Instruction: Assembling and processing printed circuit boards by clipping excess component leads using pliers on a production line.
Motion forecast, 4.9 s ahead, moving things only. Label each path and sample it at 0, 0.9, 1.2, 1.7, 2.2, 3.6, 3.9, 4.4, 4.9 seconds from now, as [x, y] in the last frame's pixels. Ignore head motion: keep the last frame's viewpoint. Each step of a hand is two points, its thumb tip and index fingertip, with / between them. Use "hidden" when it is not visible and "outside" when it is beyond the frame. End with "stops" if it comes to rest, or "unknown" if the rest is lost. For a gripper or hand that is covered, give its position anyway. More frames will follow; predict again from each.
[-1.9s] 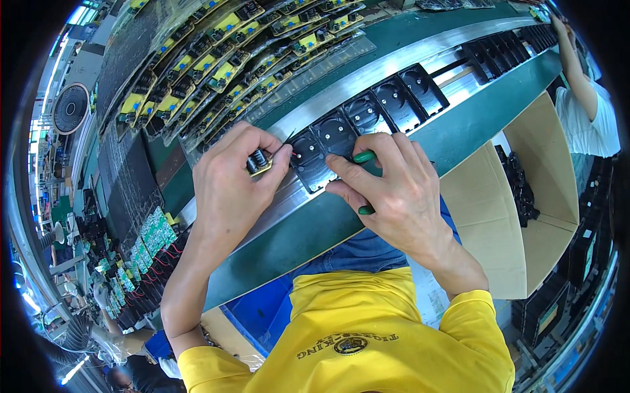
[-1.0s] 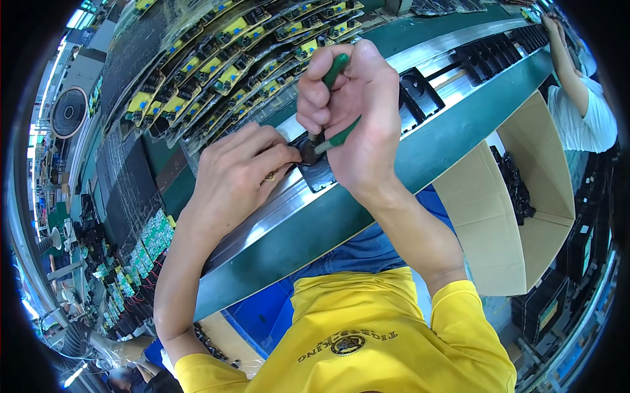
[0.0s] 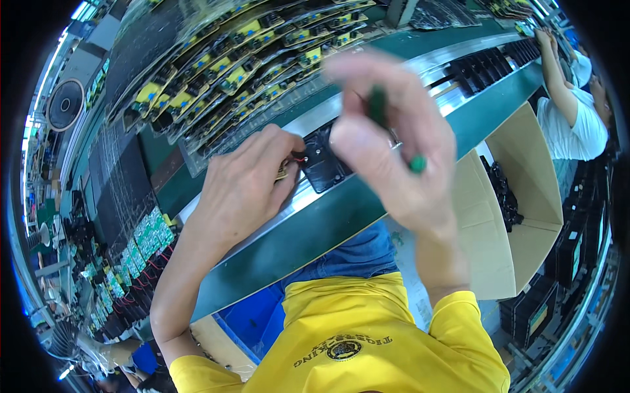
green-handled pliers: [392, 128] [365, 180] [365, 179] [367, 126] [341, 116] [418, 103] [412, 122] [416, 109] [383, 155]
small circuit board with wires: [282, 172] [292, 162] [300, 162] [297, 162] hidden [173, 211] stops
black plastic housing: [321, 164] [321, 164] [321, 164] [321, 164] [321, 164] [203, 251] [201, 246] [201, 246] hidden
small circuit board with wires: hidden hidden hidden hidden hidden outside outside outside [258, 221]
left hand: [289, 165]/[293, 162] [299, 150]/[296, 152] [303, 151]/[300, 148] [301, 155]/[298, 155] [321, 152]/[315, 150] [194, 238]/[194, 219] [151, 26]/[147, 5] [190, 15]/outside [283, 221]/[283, 157]
right hand: [364, 107]/[336, 92] [343, 178]/[340, 168] [343, 178]/[340, 168] [373, 82]/[309, 84] [354, 61]/[327, 75] [386, 117]/[398, 110] [374, 128]/[387, 114] [361, 138]/[366, 94] [294, 189]/[294, 165]

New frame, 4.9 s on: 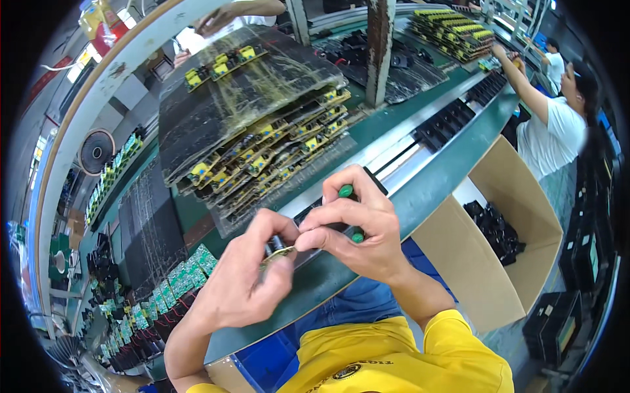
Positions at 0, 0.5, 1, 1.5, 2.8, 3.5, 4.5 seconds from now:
green-handled pliers: [350, 211] [364, 228] [346, 239] [347, 241] [307, 211] [351, 238] [351, 236]
small circuit board with wires: [277, 250] [280, 237] [274, 224] [279, 225] hidden [287, 227] [295, 225]
left hand: [293, 260]/[292, 218] [307, 240]/[301, 237] [288, 228]/[284, 228] [291, 229]/[286, 227] [296, 228]/[297, 227] [300, 223]/[299, 221] [304, 221]/[303, 222]
right hand: [298, 236]/[298, 221] [326, 244]/[327, 231] [326, 243]/[327, 231] [326, 246]/[326, 234] [308, 163]/[294, 179] [332, 243]/[332, 231] [331, 244]/[331, 233]

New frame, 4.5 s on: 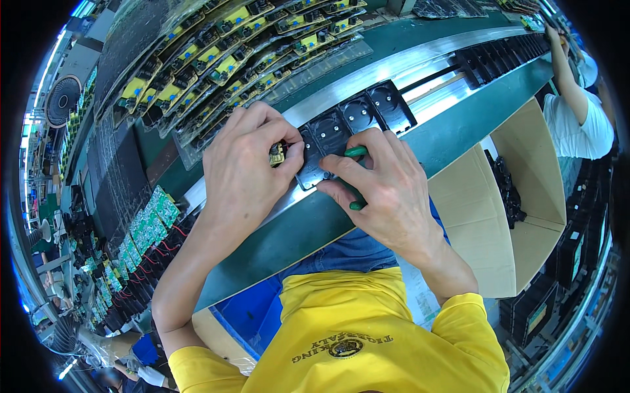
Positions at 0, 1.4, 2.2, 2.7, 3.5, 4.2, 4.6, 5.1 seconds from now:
green-handled pliers: [355, 174] [306, 144] hidden hidden [474, 74] [421, 174] [384, 183] [365, 170]
small circuit board with wires: [278, 153] [289, 161] [226, 171] [192, 178] [182, 179] stops
black plastic housing: [310, 160] [310, 160] [278, 187] [215, 227] [211, 243] stops
small circuit board with wires: hidden hidden outside outside outside [250, 223] [204, 230] [269, 146]
row of black plastic housings: [478, 64] [478, 64] [478, 64] [483, 67] [425, 91] stops
left hand: [291, 147]/[288, 148] [293, 152]/[289, 150] [269, 166]/[274, 137] [208, 224]/[210, 195] outside [276, 250]/[283, 166] [272, 208]/[268, 197] [287, 150]/[280, 145]
right hand: [326, 181]/[329, 166] [300, 62]/[285, 99] [390, 115]/[396, 92] [487, 53]/[494, 62] [442, 74]/[447, 63] [313, 204]/[295, 196] [323, 213]/[309, 198] [339, 174]/[339, 156]

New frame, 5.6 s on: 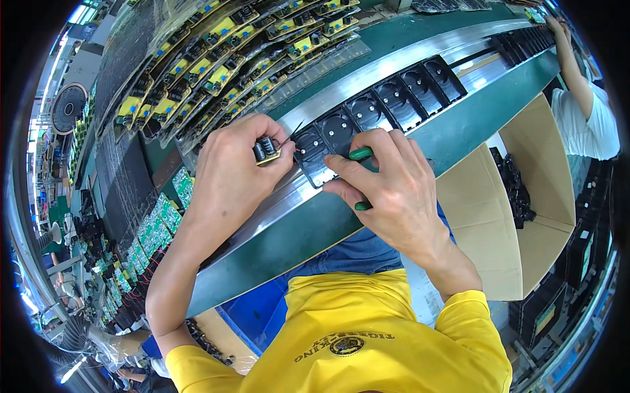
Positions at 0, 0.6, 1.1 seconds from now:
green-handled pliers: [368, 187] [378, 209] [325, 117]
small circuit board with wires: [266, 150] [269, 158] [272, 167]
left hand: [281, 150]/[274, 145] [285, 159]/[284, 152] [283, 157]/[291, 153]

